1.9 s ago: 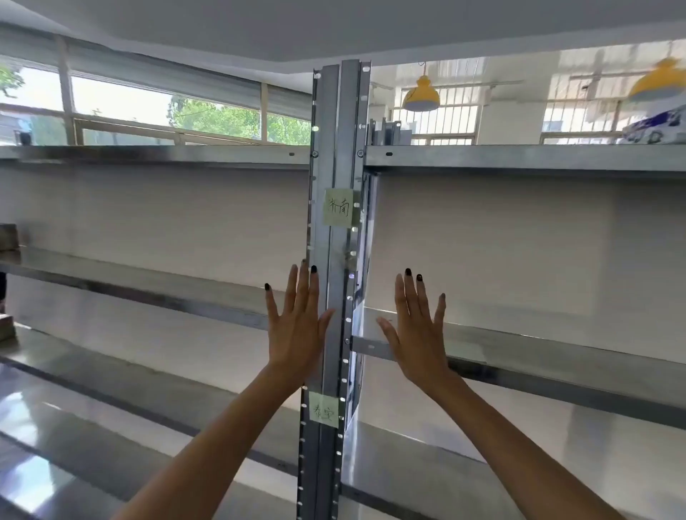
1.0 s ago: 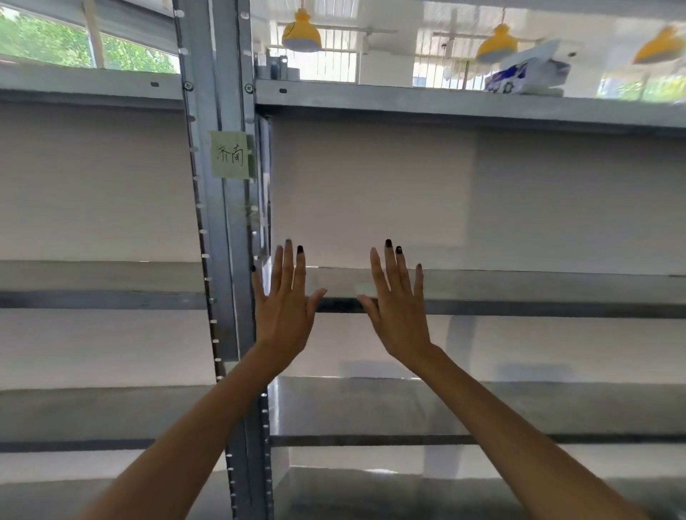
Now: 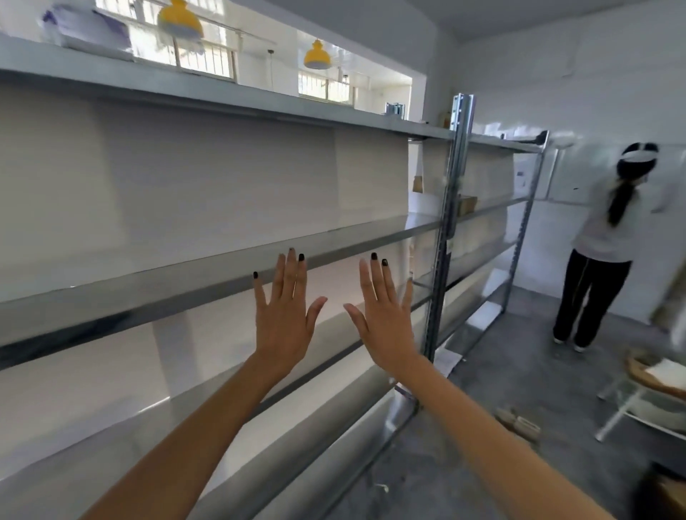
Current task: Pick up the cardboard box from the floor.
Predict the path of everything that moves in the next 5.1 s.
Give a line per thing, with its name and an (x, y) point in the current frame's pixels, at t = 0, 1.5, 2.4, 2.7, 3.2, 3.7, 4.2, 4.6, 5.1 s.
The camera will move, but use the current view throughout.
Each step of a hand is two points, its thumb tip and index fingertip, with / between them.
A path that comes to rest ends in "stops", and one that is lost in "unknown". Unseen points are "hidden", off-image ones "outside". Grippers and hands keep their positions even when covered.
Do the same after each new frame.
left hand: (324, 297)/(300, 259) (536, 287)/(525, 262) (589, 286)/(575, 261) (579, 274)/(568, 251) (555, 270)/(547, 252) (556, 278)/(548, 263) (553, 290)/(545, 279) (539, 296)/(532, 287) (518, 330)/(513, 325)
right hand: (346, 300)/(365, 266) (565, 301)/(597, 282) (615, 301)/(641, 283) (608, 290)/(632, 273) (587, 285)/(607, 275) (578, 296)/(592, 284) (573, 305)/(583, 297) (557, 306)/(565, 302) (544, 348)/(548, 348)

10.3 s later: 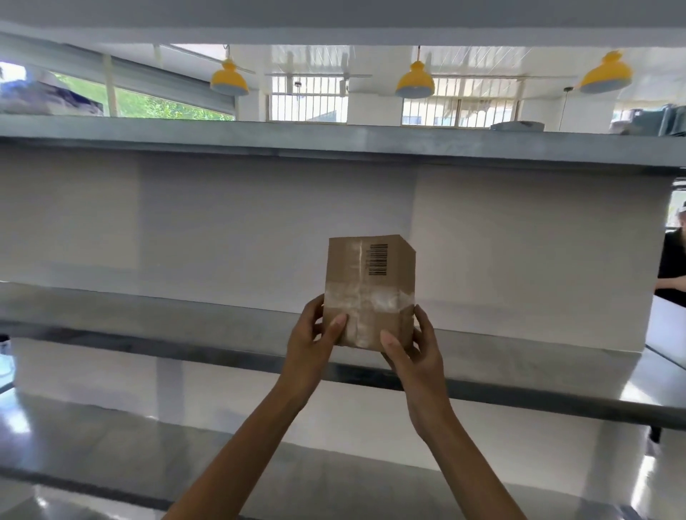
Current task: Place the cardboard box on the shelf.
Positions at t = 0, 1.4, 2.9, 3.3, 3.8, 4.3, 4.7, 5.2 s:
small cardboard box with green note and barcode: (369, 292) (290, 275) (280, 268) (285, 272) (291, 273) (293, 276) (286, 283) (296, 254)
left hand: (344, 313)/(332, 291) (265, 289)/(270, 270) (254, 283)/(266, 270) (289, 309)/(275, 269) (279, 306)/(275, 270) (288, 315)/(282, 278) (281, 327)/(274, 286) (276, 288)/(273, 272)
right hand: (380, 336)/(410, 301) (281, 299)/(313, 281) (277, 314)/(315, 284) (279, 320)/(324, 287) (301, 299)/(328, 274) (297, 307)/(317, 274) (299, 244)/(308, 220) (312, 241)/(327, 224)

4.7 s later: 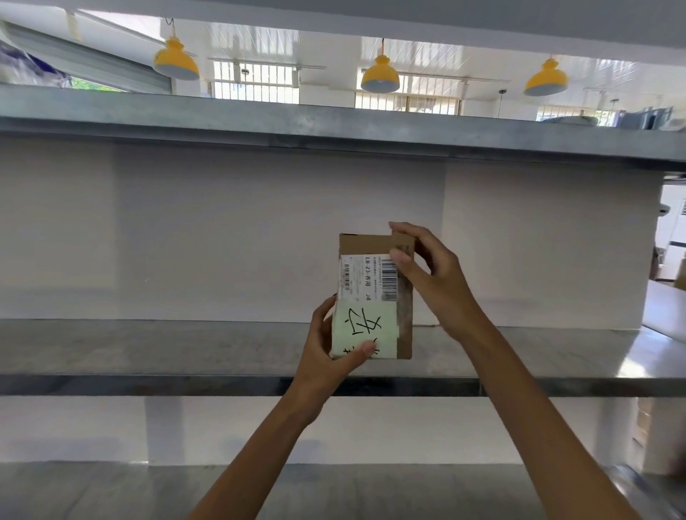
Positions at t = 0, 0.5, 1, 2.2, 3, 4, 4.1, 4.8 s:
small cardboard box with green note and barcode: (374, 296) (385, 262) (388, 276) (23, 322) outside outside outside outside
left hand: (376, 348)/(348, 300) (356, 303)/(339, 283) (352, 294)/(331, 268) outside outside outside outside outside
right hand: (392, 250)/(393, 222) (417, 247)/(437, 226) (427, 289)/(441, 268) (78, 346)/(117, 310) outside/(5, 285) outside outside outside

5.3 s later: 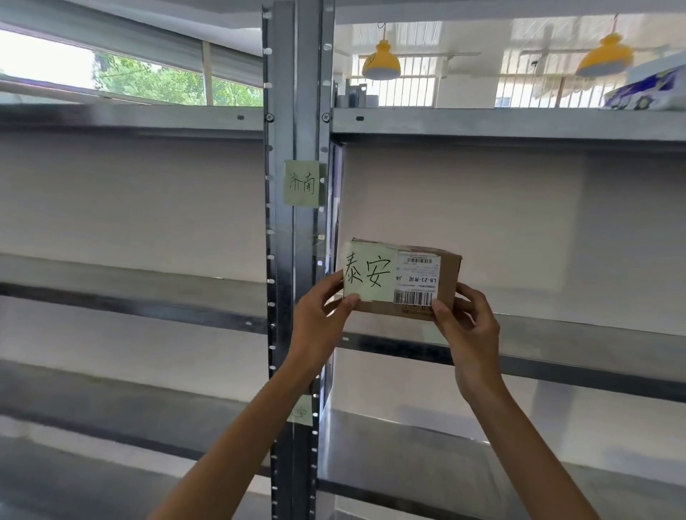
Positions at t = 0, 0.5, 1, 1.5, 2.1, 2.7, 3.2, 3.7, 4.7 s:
small cardboard box with green note and barcode: (401, 279) (393, 346) (381, 400) (374, 433) (382, 418) (372, 428) (369, 427) (370, 434) (370, 434)
left hand: (355, 298)/(348, 271) (349, 363)/(344, 335) (334, 412)/(332, 381) (330, 435)/(332, 412) (346, 412)/(350, 406) (344, 425)/(347, 419) (341, 422)/(345, 422) (356, 400)/(353, 388) (483, 433)/(486, 412)
right hand: (432, 300)/(449, 282) (431, 372)/(447, 354) (419, 438)/(438, 425) (410, 468)/(429, 456) (408, 438)/(417, 434) (399, 443)/(399, 438) (393, 437)/(398, 438) (400, 412)/(406, 409) (575, 519)/(571, 497)

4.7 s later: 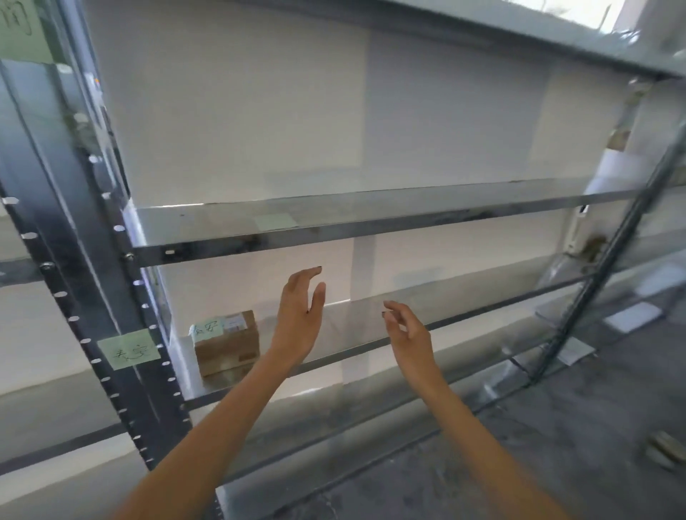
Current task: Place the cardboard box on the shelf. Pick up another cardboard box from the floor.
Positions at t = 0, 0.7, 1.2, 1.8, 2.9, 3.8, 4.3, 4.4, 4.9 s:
left hand: (323, 284)/(322, 269) (578, 266)/(575, 255) outside/(685, 280) outside outside outside outside outside outside
right hand: (386, 312)/(382, 302) (648, 323)/(638, 310) outside outside outside outside outside outside outside

